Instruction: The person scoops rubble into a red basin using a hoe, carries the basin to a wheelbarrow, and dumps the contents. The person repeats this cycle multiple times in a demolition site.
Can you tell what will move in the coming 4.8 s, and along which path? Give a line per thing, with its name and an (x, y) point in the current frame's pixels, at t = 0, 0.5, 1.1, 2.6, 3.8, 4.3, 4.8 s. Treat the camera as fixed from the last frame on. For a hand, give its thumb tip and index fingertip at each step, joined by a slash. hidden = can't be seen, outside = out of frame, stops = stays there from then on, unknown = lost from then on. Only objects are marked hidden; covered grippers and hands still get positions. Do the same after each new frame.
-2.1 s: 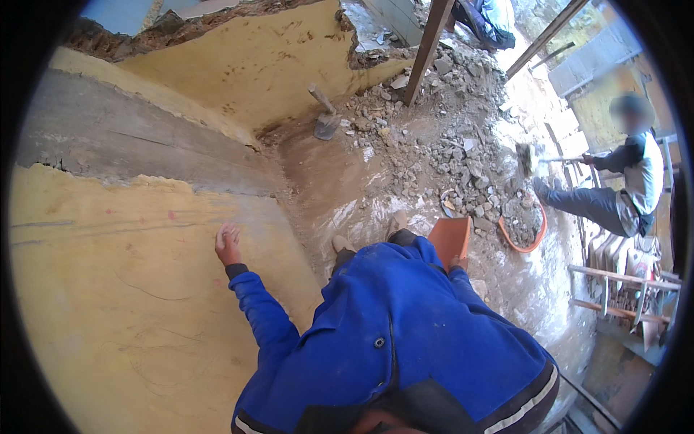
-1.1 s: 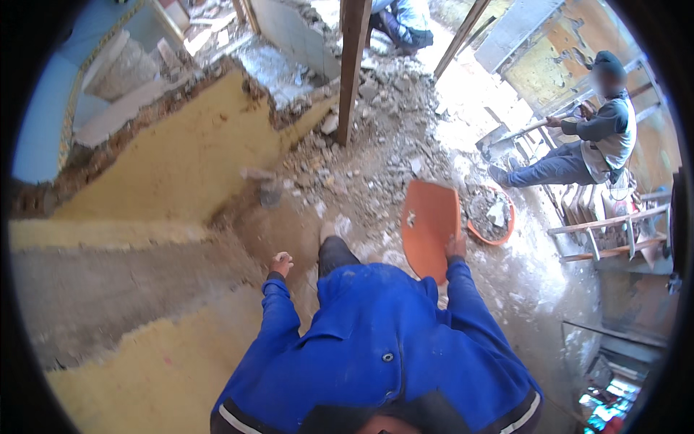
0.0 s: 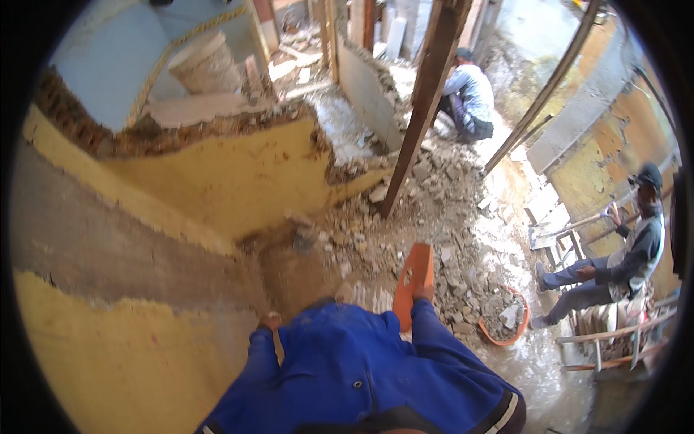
orange plastic scoop basin: (414, 282) (409, 320) (431, 335) (391, 311) (391, 267) (390, 308) (381, 334)
left hand: (281, 320)/(281, 320) (317, 295)/(317, 293) (293, 336)/(291, 333) (286, 259)/(286, 258) (277, 166)/(280, 161) (299, 181)/(304, 181) (293, 230)/(287, 223)
right hand: (416, 285)/(423, 290) (416, 332)/(421, 333) (439, 329)/(447, 330) (401, 325)/(404, 327) (412, 268)/(416, 276) (393, 324)/(393, 330) (380, 350)/(381, 357)

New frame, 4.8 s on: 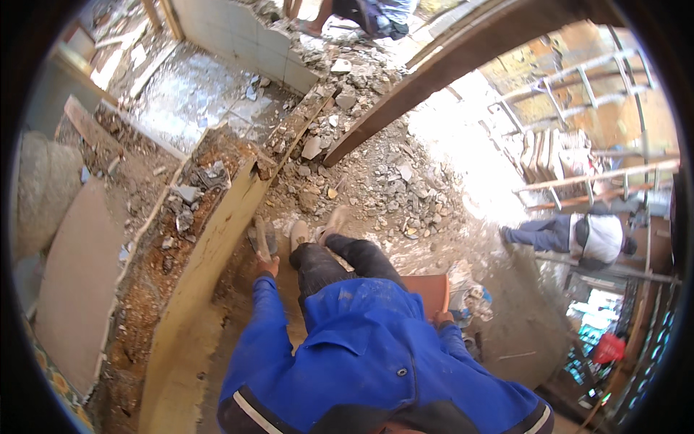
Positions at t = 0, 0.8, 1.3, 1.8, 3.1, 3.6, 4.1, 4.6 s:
orange plastic scoop basin: (426, 296) (427, 223) (439, 226) (418, 178) (422, 263) (421, 206) (437, 232) (421, 257)
wooden-handled hoe: (261, 237) (271, 296) (301, 307) (305, 316) (261, 269) (268, 280) (275, 291) (283, 302)
left hand: (277, 255)/(261, 249) (284, 310)/(271, 312) (305, 326)/(293, 330) (317, 323)/(301, 330) (263, 296)/(248, 290) (274, 296)/(262, 293) (296, 306)/(284, 306) (306, 307)/(295, 305)
right hand: (437, 311)/(438, 314) (459, 236)/(457, 235) (456, 224)/(460, 222) (438, 176)/(440, 171) (412, 265)/(414, 264) (417, 200)/(421, 197) (447, 252)/(451, 241) (462, 255)/(464, 254)

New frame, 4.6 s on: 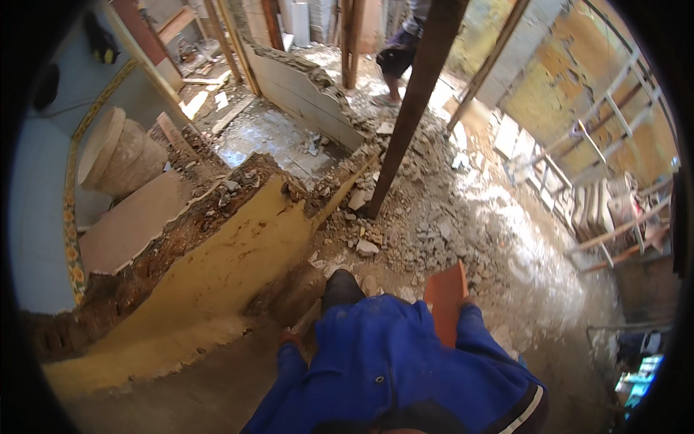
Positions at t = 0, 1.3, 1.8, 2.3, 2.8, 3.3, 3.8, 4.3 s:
orange plastic scoop basin: (446, 299) (493, 273) (410, 300) (386, 318) (377, 302) (373, 303) (380, 290) (388, 283)
wooden-handled hoe: (306, 319) (317, 264) (334, 260) (339, 258) stops
left hand: (321, 322)/(312, 319) (296, 280)/(287, 276) (321, 273)/(313, 264) stops
right hand: (488, 300)/(492, 300) (513, 293)/(511, 296) (448, 301)/(443, 306) (423, 314)/(421, 318) (409, 317)/(415, 318) (410, 315)/(413, 316) (414, 295)/(418, 294) (394, 287)/(402, 286)

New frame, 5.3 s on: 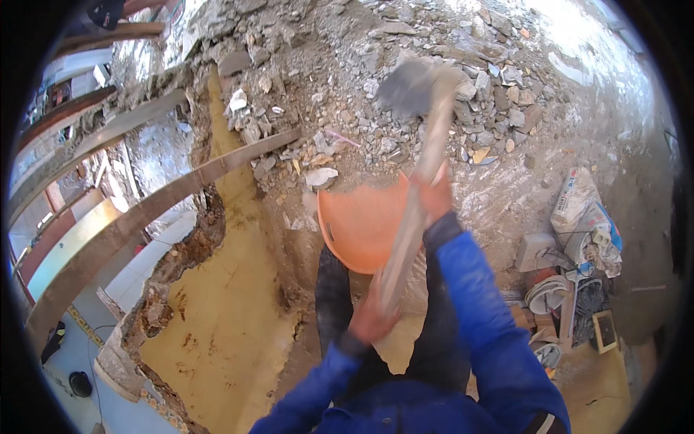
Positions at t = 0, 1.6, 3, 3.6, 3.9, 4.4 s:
wooden-handled hoe: (425, 174) (345, 67) (391, 101) (396, 154) (359, 123) (385, 229)
left hand: (400, 304)/(382, 267) (361, 153)/(353, 143) (383, 194)/(364, 185) (374, 263)/(362, 252) (372, 215)/(364, 208) (388, 324)/(379, 320)
right hand: (409, 175)/(437, 161) (332, 73)/(365, 49) (384, 77)/(400, 77) (376, 158)/(389, 144) (340, 106)/(355, 91) (373, 234)/(389, 217)

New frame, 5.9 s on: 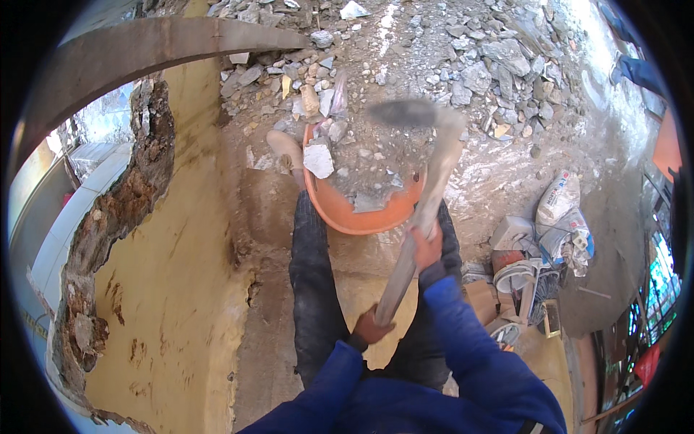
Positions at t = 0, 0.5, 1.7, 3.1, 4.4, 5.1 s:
wooden-handled hoe: (432, 201) (397, 101) (444, 123) (377, 146) (388, 212) (444, 134)
left hand: (394, 321)/(384, 302) (392, 205)/(370, 189) (443, 226)/(421, 210) (382, 255)/(362, 240) (363, 322)/(346, 305) (411, 243)/(393, 220)
right hand: (415, 225)/(419, 211) (381, 103)/(419, 88) (428, 126)/(454, 98) (361, 164)/(389, 146) (365, 233)/(396, 220) (424, 143)/(455, 128)

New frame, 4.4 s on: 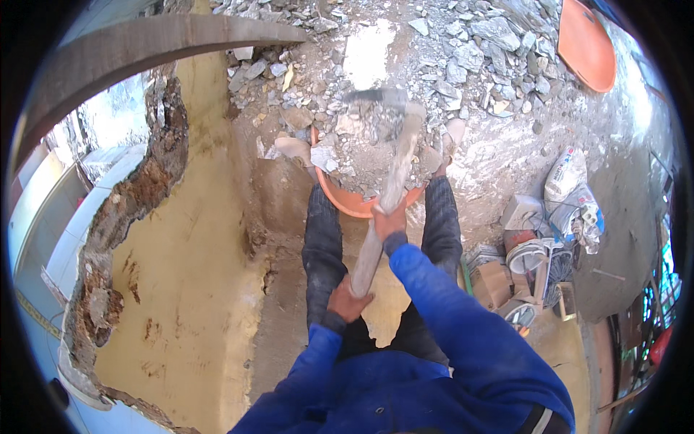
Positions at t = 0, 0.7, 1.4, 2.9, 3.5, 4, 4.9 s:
wooden-handled hoe: (394, 187) (439, 108) (393, 188) (383, 200) (406, 152) (398, 62) (469, 35)
left hand: (374, 295)/(357, 280) (416, 212)/(397, 191) (373, 289)/(357, 269) (356, 306)/(337, 287) (381, 268)/(366, 239) (477, 145)/(440, 100) (306, 167)/(298, 169)
right hand: (372, 207)/(402, 195) (421, 117)/(450, 103) (378, 204)/(412, 188) (365, 219)/(397, 205) (398, 172)/(428, 157) (446, 198)/(448, 195) (452, 156)/(437, 155)

